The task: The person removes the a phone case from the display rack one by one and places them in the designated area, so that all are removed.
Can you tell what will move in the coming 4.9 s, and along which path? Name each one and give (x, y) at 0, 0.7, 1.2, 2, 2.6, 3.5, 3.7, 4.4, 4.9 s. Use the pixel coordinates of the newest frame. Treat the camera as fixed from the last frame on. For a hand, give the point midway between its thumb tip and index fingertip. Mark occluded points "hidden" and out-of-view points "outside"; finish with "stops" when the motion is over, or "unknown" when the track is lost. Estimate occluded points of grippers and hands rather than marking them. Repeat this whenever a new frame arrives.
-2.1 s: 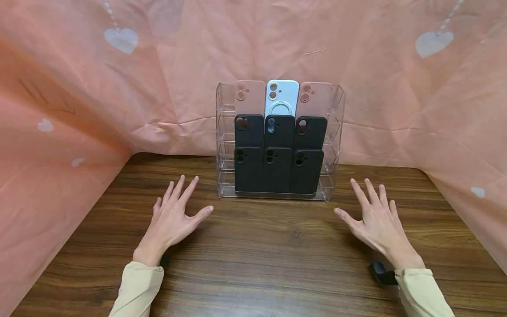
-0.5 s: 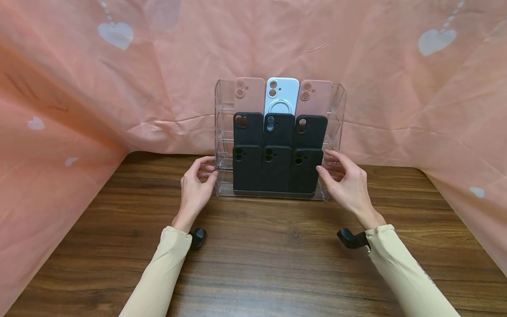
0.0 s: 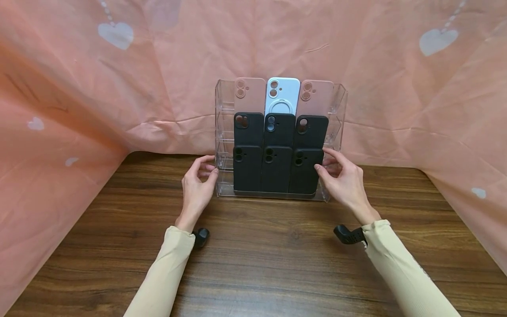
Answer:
black phone case: (306, 172) (305, 174) (307, 171) (312, 173) (307, 194) (294, 214) (288, 219) (273, 224) (265, 227)
right hand: (324, 157) (324, 162) (329, 162) (334, 161) (326, 170) (308, 190) (301, 195) (287, 200) (277, 204)

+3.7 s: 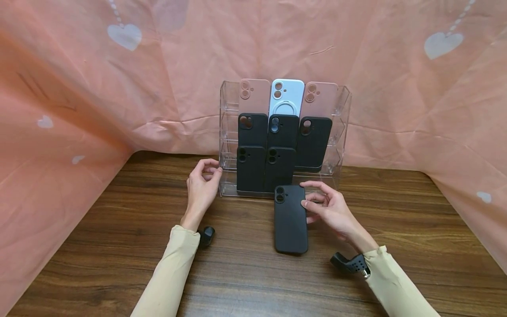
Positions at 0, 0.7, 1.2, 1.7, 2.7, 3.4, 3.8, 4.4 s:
black phone case: (291, 219) (276, 224) (267, 227) (260, 229) (250, 229) stops
right hand: (304, 195) (290, 200) (280, 205) (273, 208) (262, 213) (264, 211) (271, 205) (291, 179)

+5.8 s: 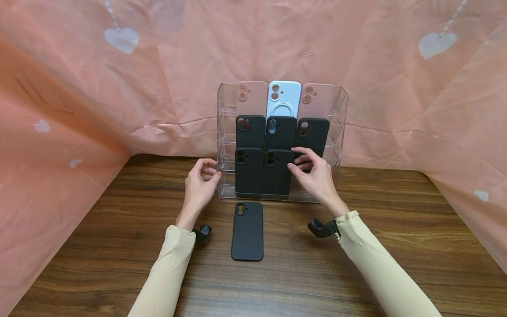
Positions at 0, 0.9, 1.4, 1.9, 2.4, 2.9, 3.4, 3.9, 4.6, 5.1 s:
black phone case: (278, 173) (280, 172) (285, 167) (291, 187) (291, 206) (289, 219) (286, 227) (282, 232) (278, 232) (279, 235)
right hand: (295, 157) (299, 156) (306, 151) (312, 168) (309, 185) (303, 196) (301, 203) (297, 211) (291, 214) (291, 216)

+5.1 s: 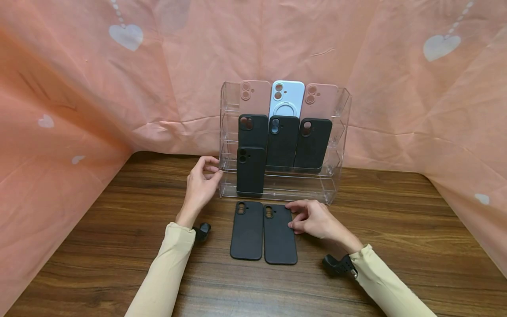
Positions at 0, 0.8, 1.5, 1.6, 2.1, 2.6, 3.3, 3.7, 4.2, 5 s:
black phone case: (251, 171) (251, 171) (251, 171) (251, 171) (251, 171) (251, 171) (251, 171) (250, 171) (250, 172) (262, 168)
right hand: (292, 216) (292, 216) (293, 203) (293, 196) (284, 170) (276, 162) (269, 156) (268, 155) (268, 156) (281, 152)

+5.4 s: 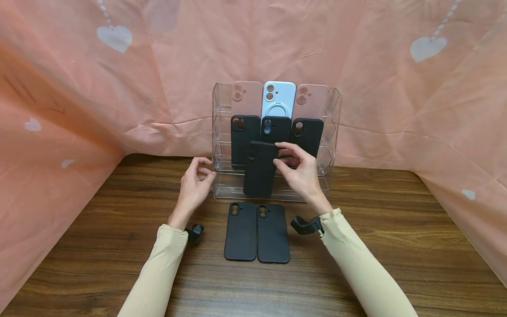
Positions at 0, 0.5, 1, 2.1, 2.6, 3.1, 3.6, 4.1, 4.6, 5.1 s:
black phone case: (261, 169) (268, 181) (276, 191) (299, 212) (304, 222) (305, 230) stops
right hand: (280, 153) (287, 162) (296, 170) (316, 189) (320, 199) (317, 207) (318, 211) (316, 214) stops

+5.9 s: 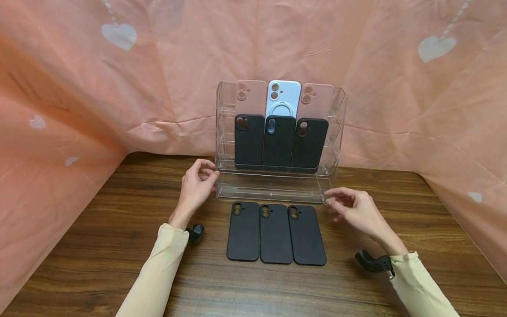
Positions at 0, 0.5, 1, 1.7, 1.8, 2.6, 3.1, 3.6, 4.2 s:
black phone case: (309, 144) (309, 144) (309, 144) (309, 144) (309, 144) (310, 145) (310, 146) (316, 137) (334, 135)
right hand: (331, 199) (338, 170) (329, 145) (329, 136) (329, 134) (329, 129) (327, 131) (336, 125) (362, 126)

